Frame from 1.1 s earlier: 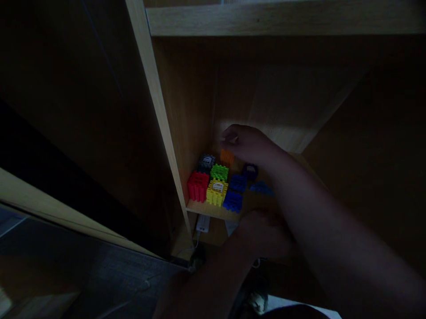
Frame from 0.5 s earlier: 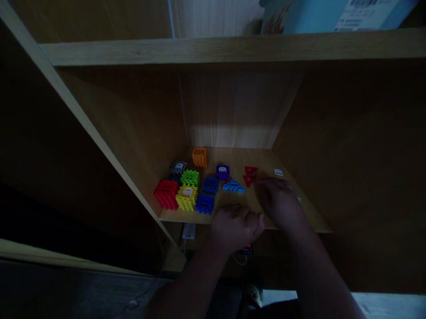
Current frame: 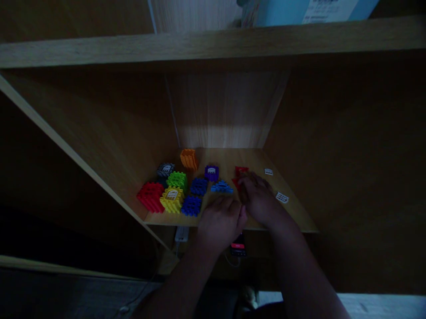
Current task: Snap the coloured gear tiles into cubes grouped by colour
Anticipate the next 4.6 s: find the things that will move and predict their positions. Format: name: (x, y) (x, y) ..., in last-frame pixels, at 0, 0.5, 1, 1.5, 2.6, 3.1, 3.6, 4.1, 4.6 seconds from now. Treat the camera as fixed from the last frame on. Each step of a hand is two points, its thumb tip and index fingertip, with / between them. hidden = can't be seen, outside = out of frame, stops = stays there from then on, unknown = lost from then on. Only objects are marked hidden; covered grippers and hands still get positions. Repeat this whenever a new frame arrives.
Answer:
red triangular gear tile: (236, 182) (240, 183) (245, 190) (245, 190) (246, 196) (250, 201) (250, 201) (244, 199) (246, 201)
red triangular gear tile: (242, 170) (242, 170) (249, 182) (253, 184) (255, 183) (250, 184) (249, 195) (246, 196) (246, 198)
left hand: (242, 209)/(238, 213) (241, 208)/(239, 208) (244, 211)/(243, 202) (247, 213)/(244, 207) (245, 212)/(245, 207) (248, 213)/(246, 209) (242, 210)/(240, 211) (242, 209)/(240, 212) (236, 207)/(240, 205)
right hand: (243, 190)/(238, 180) (244, 188)/(241, 183) (262, 193)/(252, 184) (261, 186)/(259, 186) (251, 192)/(247, 196) (259, 186)/(255, 186) (258, 197)/(254, 197) (254, 203)/(252, 204) (255, 204)/(252, 203)

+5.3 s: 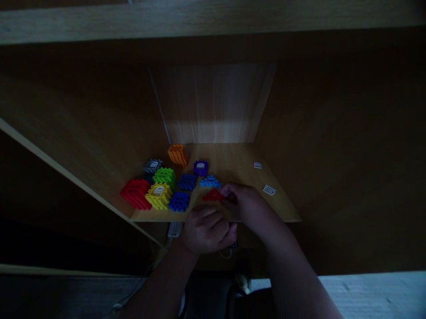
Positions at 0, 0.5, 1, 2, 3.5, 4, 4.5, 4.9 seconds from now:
red triangular gear tile: (213, 197) (204, 194) stops
red triangular gear tile: (213, 194) (204, 192) stops
small white window tile: (258, 165) (258, 165) (258, 165) (258, 164) (240, 184) (245, 187) (231, 187) (230, 188)
right hand: (225, 201)/(220, 198) (262, 190)/(262, 193) (267, 188)/(266, 190) (246, 178)/(250, 167) (245, 187)/(238, 183) (247, 188)/(246, 190) (234, 191)/(233, 192) (234, 192)/(232, 192)

